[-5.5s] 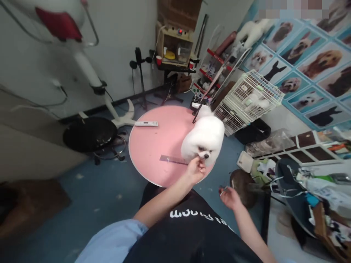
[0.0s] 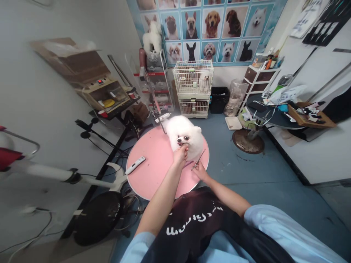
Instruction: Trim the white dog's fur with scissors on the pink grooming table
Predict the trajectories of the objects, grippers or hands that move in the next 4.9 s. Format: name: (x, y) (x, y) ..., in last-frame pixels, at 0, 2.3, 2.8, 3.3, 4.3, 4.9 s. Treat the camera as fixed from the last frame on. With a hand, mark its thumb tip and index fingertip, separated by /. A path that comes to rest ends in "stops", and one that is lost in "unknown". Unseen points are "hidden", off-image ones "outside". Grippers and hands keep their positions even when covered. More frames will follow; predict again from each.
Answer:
metal grooming scissors: (198, 161) (185, 168) (194, 163) (197, 160) (206, 148) (201, 147)
right hand: (191, 168)/(194, 164) (177, 168)/(179, 168) (188, 170)/(190, 165) (194, 169)/(194, 164) (204, 155)/(204, 153) (201, 157)/(200, 152)

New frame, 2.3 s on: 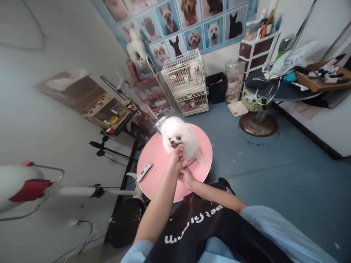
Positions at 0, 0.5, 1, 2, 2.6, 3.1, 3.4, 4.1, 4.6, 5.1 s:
fluffy white dog: (180, 139) (178, 137) (179, 135) hidden (175, 140) (174, 138) (176, 137) (177, 141) (176, 142) (179, 147)
metal grooming scissors: (186, 168) (196, 161) (199, 157) (206, 143) (200, 143) (199, 145) (200, 147) (188, 131) (185, 127) (182, 124)
right hand: (178, 169)/(181, 168) (191, 169)/(192, 163) (197, 166)/(197, 161) (204, 150)/(205, 148) (201, 153)/(200, 148) (201, 156)/(200, 151) (199, 156)/(199, 152) (194, 138)/(192, 136) (192, 132)/(189, 131) (191, 124)/(188, 125)

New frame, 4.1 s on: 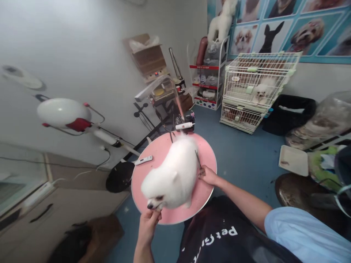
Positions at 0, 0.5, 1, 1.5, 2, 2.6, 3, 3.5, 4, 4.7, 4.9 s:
fluffy white dog: (174, 174) (173, 175) (175, 178) (173, 178) (172, 178) (170, 180) (173, 179) (173, 178) (175, 178) (177, 174) (178, 167)
metal grooming scissors: (199, 163) (199, 156) (199, 151) (200, 153) (201, 157) (198, 155) (198, 148) (197, 145) (196, 146) (204, 145) (215, 171)
left hand: (160, 208)/(160, 218) (159, 208)/(158, 221) (159, 213)/(160, 231) (159, 214)/(161, 233) (158, 214)/(159, 233) (159, 214)/(159, 233) (160, 215)/(163, 233) (160, 216)/(164, 232) (163, 215)/(167, 230) (163, 206)/(159, 209) (163, 194)/(160, 192)
right hand: (199, 177)/(199, 172) (202, 168)/(201, 163) (208, 158)/(204, 156) (208, 157)/(203, 155) (206, 162)/(202, 158) (206, 159)/(202, 157) (206, 150)/(202, 150) (206, 147)/(203, 148) (206, 146)/(203, 147) (211, 146)/(209, 148) (218, 166)/(219, 168)

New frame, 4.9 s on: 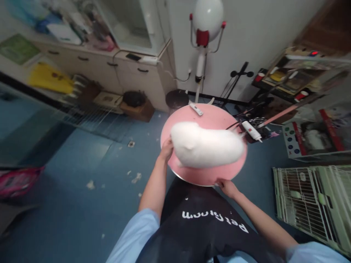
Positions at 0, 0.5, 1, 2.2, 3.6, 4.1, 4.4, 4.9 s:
fluffy white dog: (206, 146) (207, 147) (205, 147) (203, 141) (199, 146) stops
metal grooming scissors: (215, 183) (190, 180) (185, 171) (229, 229) (218, 179) (218, 176) (223, 172) (227, 169)
purple grooming comb: hidden (172, 144) (172, 144) (227, 212) (199, 157) (198, 159) (206, 158) (220, 161)
left hand: (180, 143)/(180, 139) (188, 136)/(186, 137) (188, 137)/(188, 137) (180, 134)/(180, 132) (172, 145)/(174, 142) (171, 145)/(174, 141) (171, 145)/(173, 141) (169, 146)/(170, 141)
right hand: (222, 185)/(220, 187) (195, 180)/(194, 174) (191, 169)/(191, 167) (218, 213)/(218, 222) (208, 166)/(205, 173) (211, 166)/(211, 174) (214, 165)/(213, 172) (220, 165)/(222, 173)

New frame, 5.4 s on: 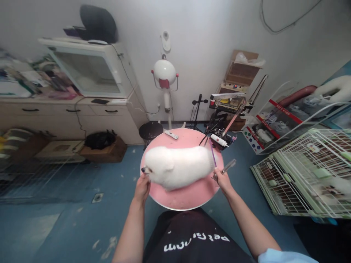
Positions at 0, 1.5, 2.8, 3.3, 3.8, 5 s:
metal grooming scissors: (226, 169) (231, 164) (222, 174) (216, 159) (210, 141) (215, 147)
purple grooming comb: (214, 159) (218, 159) (214, 162) (210, 156) (205, 150) (209, 155)
left hand: (152, 175)/(151, 170) (152, 181)/(149, 177) (148, 183)/(144, 179) (148, 186)/(145, 183) (146, 188)/(142, 186) (146, 189)/(141, 186)
right hand: (212, 169)/(213, 177) (222, 163)/(222, 170) (223, 173)/(224, 177) unknown

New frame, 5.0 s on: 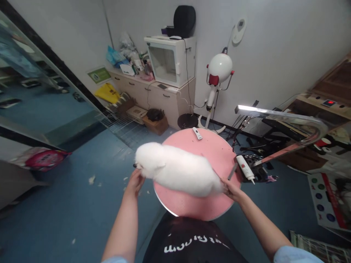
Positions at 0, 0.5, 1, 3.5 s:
fluffy white dog: (177, 170) (176, 168) (177, 164) (178, 163)
metal grooming scissors: (231, 173) (241, 215) (197, 210) (223, 258)
purple grooming comb: (218, 178) (234, 196) (208, 196) (225, 242)
left hand: (145, 169)/(145, 164) (146, 167)/(146, 163) (150, 165)/(152, 159) (152, 163)/(153, 159)
right hand: (222, 173)/(226, 181) (228, 205)/(227, 215) (187, 199)/(188, 201) (212, 236)/(207, 242)

